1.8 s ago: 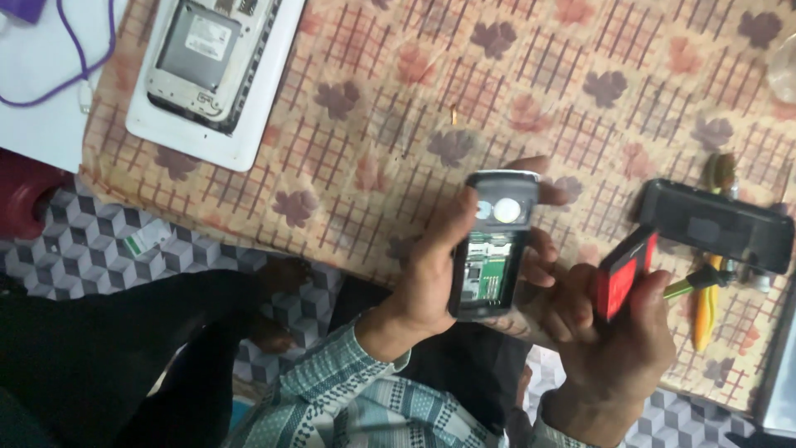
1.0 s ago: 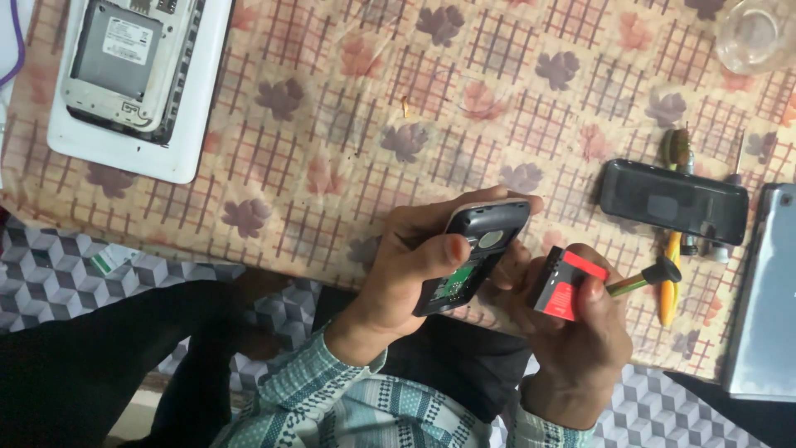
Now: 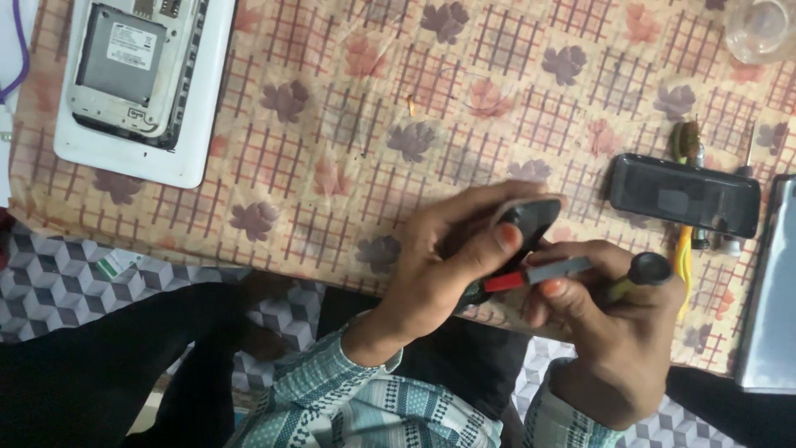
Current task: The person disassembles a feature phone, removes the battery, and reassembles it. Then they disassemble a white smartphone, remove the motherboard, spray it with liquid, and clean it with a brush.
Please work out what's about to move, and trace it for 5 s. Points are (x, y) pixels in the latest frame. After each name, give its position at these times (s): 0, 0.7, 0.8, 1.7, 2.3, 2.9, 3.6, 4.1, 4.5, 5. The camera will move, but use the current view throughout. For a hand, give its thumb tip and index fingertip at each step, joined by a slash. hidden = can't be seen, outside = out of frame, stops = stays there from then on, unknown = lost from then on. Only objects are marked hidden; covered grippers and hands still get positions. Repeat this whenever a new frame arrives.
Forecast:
black feature phone: (512, 244) (477, 238) (472, 238) (461, 235) (443, 232) (435, 236) (467, 240) (449, 230) (447, 235) (441, 238)
red and black battery: (537, 274) (483, 262) (478, 266) (500, 276) (449, 251) (441, 265) (464, 266) (440, 289) (454, 262) hidden
black phone back cover: (684, 195) (684, 195) (684, 195) (684, 195) (684, 195) (684, 195) (603, 301) (505, 234) (512, 238) (446, 238)
green and black screwdriver: (632, 280) (585, 277) (584, 285) (551, 349) (534, 293) (567, 280) (661, 299) (557, 286) (528, 380) (483, 391)
left hand: (507, 234)/(529, 204) (448, 184)/(502, 173) (438, 188)/(495, 165) (427, 215)/(474, 163) (459, 264)/(457, 144) (449, 236)/(436, 150) (469, 211)/(490, 156) (477, 231)/(482, 143) (455, 208)/(463, 119) (386, 172)/(442, 153)
right hand: (551, 275)/(547, 256) (498, 259)/(522, 241) (489, 269)/(519, 251) (474, 302)/(520, 261) (455, 290)/(492, 259) (504, 265)/(524, 245) (601, 318)/(598, 272) (463, 271)/(556, 207) (528, 299)/(558, 257) (446, 323)/(460, 305)

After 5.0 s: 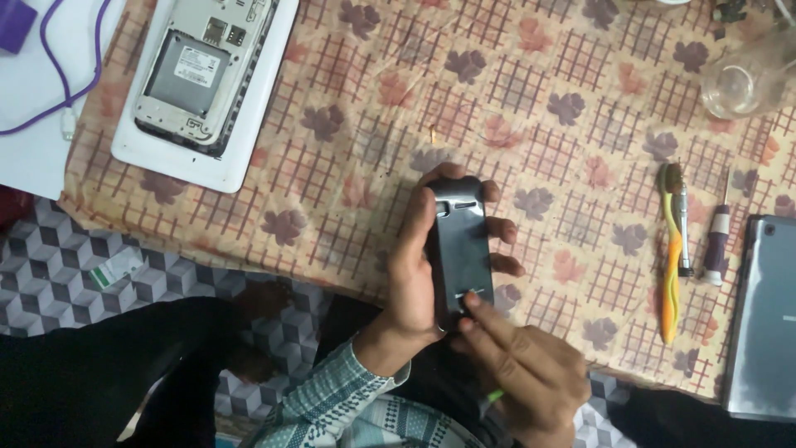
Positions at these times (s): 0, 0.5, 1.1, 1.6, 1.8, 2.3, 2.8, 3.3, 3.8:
black feature phone: (458, 254) (544, 250) (525, 267) (559, 289) (552, 287) (578, 303) outside (787, 152) (787, 152)
black phone back cover: (461, 254) hidden hidden (567, 289) (559, 288) (583, 300) hidden hidden hidden
green and black screwdriver: (494, 397) (631, 338) (635, 293) (656, 308) (638, 303) (670, 348) outside hidden hidden
white smartphone with open back: (199, 62) (199, 62) (199, 62) (199, 62) (199, 62) (199, 62) (199, 62) (199, 62) (285, 88)
left hand: (415, 196)/(459, 184) (502, 251)/(508, 203) (513, 239)/(513, 199) (544, 292)/(542, 278) (537, 267)/(533, 233) (550, 299)/(550, 280) (328, 231)/(308, 207) (199, 123)/(25, 66) (280, 173)/(202, 85)
right hand: (458, 336)/(472, 317) (586, 283)/(586, 269) (594, 272)/(572, 271) (613, 281)/(585, 309) (602, 285)/(578, 312) (623, 320)/(611, 297) outside (730, 225)/(718, 225) (702, 336)/(663, 335)

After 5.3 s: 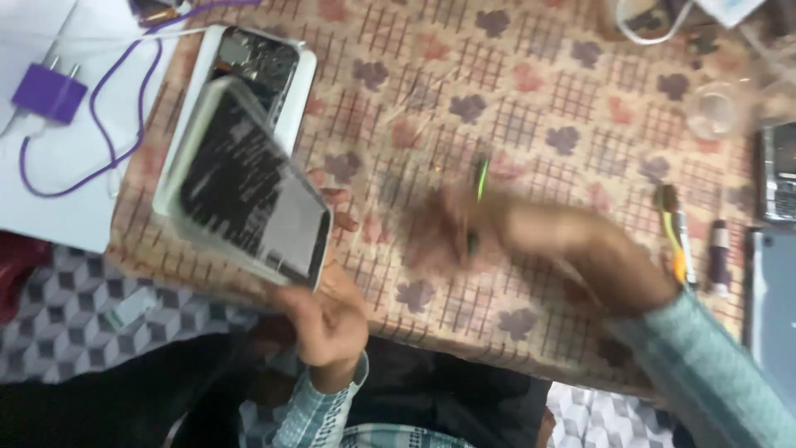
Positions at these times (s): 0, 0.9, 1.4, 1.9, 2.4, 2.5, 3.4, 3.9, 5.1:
green and black screwdriver: (478, 202) (794, 379) (721, 359) (727, 348) (760, 327) (767, 323) (744, 328) (725, 314) (728, 314)
white smartphone with open back: (249, 187) (559, 293) (556, 299) (555, 298) (557, 296) (556, 303) (562, 307) stops
left hand: (314, 284)/(279, 222) (551, 338)/(547, 254) (547, 337)/(536, 252) (550, 341)/(543, 252) (553, 340)/(543, 248) (554, 344)/(541, 247) (554, 341)/(539, 243) (557, 348)/(542, 244) (552, 349)/(540, 254)
right hand: (437, 212)/(412, 248) (791, 372)/(727, 367) (715, 346)/(668, 325) (687, 326)/(681, 312) (705, 321)/outside (713, 307)/outside (665, 317)/(733, 283) (674, 311)/outside (683, 303)/(795, 310)

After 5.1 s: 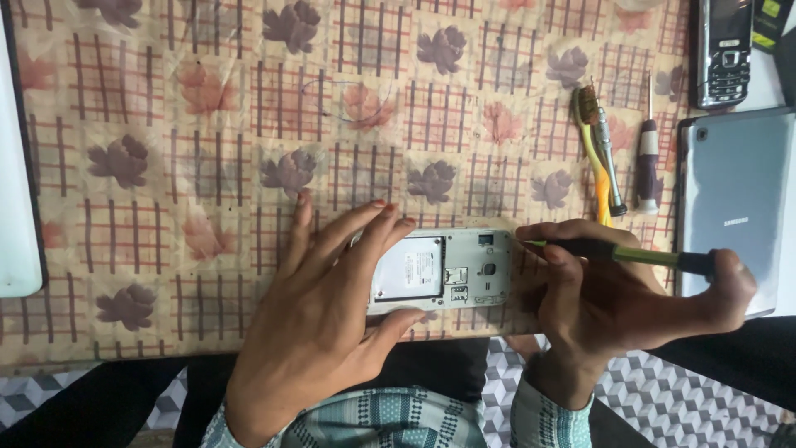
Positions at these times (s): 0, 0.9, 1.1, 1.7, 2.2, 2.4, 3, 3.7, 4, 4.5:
green and black screwdriver: (619, 253) (579, 115) (618, 136) (645, 115) (638, 91) (645, 96) (638, 95) (644, 104) (639, 93) (626, 88)
white smartphone with open back: (433, 269) (429, 219) (432, 210) (393, 177) (404, 181) (407, 183) (407, 177) (411, 176) (415, 177) (405, 178)
left hand: (422, 322)/(382, 212) (379, 264)/(388, 158) (387, 248)/(412, 128) (511, 14)/outside (441, 200)/(443, 115) (438, 200)/(443, 119) (436, 192)/(447, 105) (436, 192)/(445, 113) (443, 190)/(456, 108) (433, 199)/(445, 113)
right hand: (572, 231)/(700, 257) (530, 159)/(643, 65) (567, 145)/(754, 70) (579, 153)/(639, 106) (577, 93)/outside (584, 104)/(789, 45) (576, 110)/(783, 51) (578, 110)/(781, 60) (565, 106)/(778, 30) (557, 108)/(753, 17)

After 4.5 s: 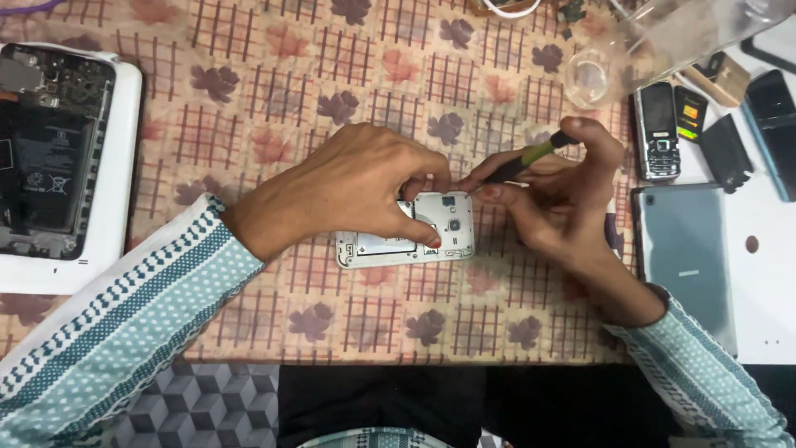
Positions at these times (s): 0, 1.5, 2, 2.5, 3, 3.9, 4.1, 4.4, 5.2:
green and black screwdriver: (522, 161) (531, 143) (543, 151) (531, 152) (536, 157) (521, 143) (511, 143) (507, 144) (507, 153)
white smartphone with open back: (405, 230) (424, 225) (424, 225) (424, 225) (424, 225) (409, 213) (408, 213) (408, 219) (404, 224)
left hand: (426, 247)/(431, 191) (431, 250)/(427, 204) (415, 324)/(388, 297) (363, 393)/(335, 389) (437, 355)/(425, 341) (459, 180)/(454, 170) (457, 181)/(448, 169) (458, 186)/(447, 177) (453, 190)/(443, 182)
right hand: (495, 178)/(558, 120) (496, 174)/(567, 96) (508, 181)/(574, 105) (500, 177)/(567, 110) (512, 177)/(565, 125) (488, 177)/(550, 100) (497, 170)/(536, 92) (481, 173)/(533, 98) (483, 183)/(531, 106)

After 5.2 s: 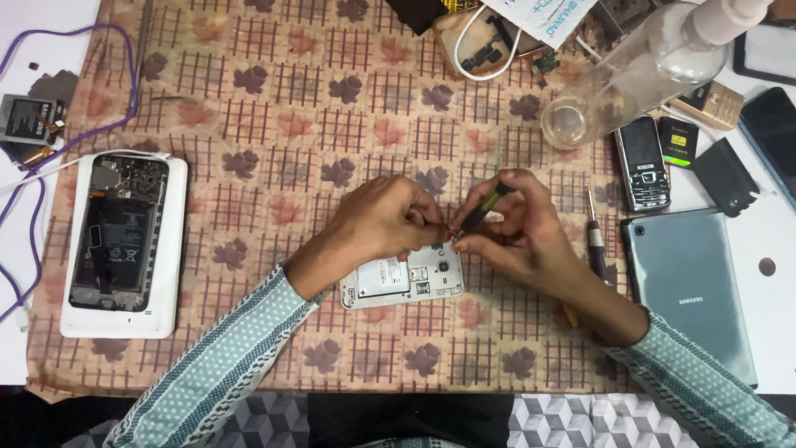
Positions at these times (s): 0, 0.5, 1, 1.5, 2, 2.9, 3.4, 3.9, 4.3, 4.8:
green and black screwdriver: (479, 212) (479, 214) (478, 215) (489, 192) (567, 192) (439, 303) (428, 304) (415, 308) (397, 313) (388, 311)
white smartphone with open back: (402, 274) (402, 273) (402, 272) (404, 271) (408, 265) (420, 283) (414, 283) stops
left hand: (442, 242)/(434, 235) (438, 241)/(432, 234) (439, 243)/(433, 235) (444, 239)/(438, 231) (446, 235)/(437, 231) (382, 334)/(357, 255) (378, 334)/(352, 256) (376, 335)/(352, 257) (373, 337)/(354, 261) (368, 328)/(351, 259)
right hand: (465, 236)/(490, 174) (470, 240)/(485, 181) (478, 239)/(488, 186) (476, 228)/(495, 147) (563, 212)/(584, 163) (410, 307)/(477, 287) (407, 308)/(457, 282) (399, 314)/(438, 287) (389, 325)/(405, 296) (382, 323)/(387, 292)

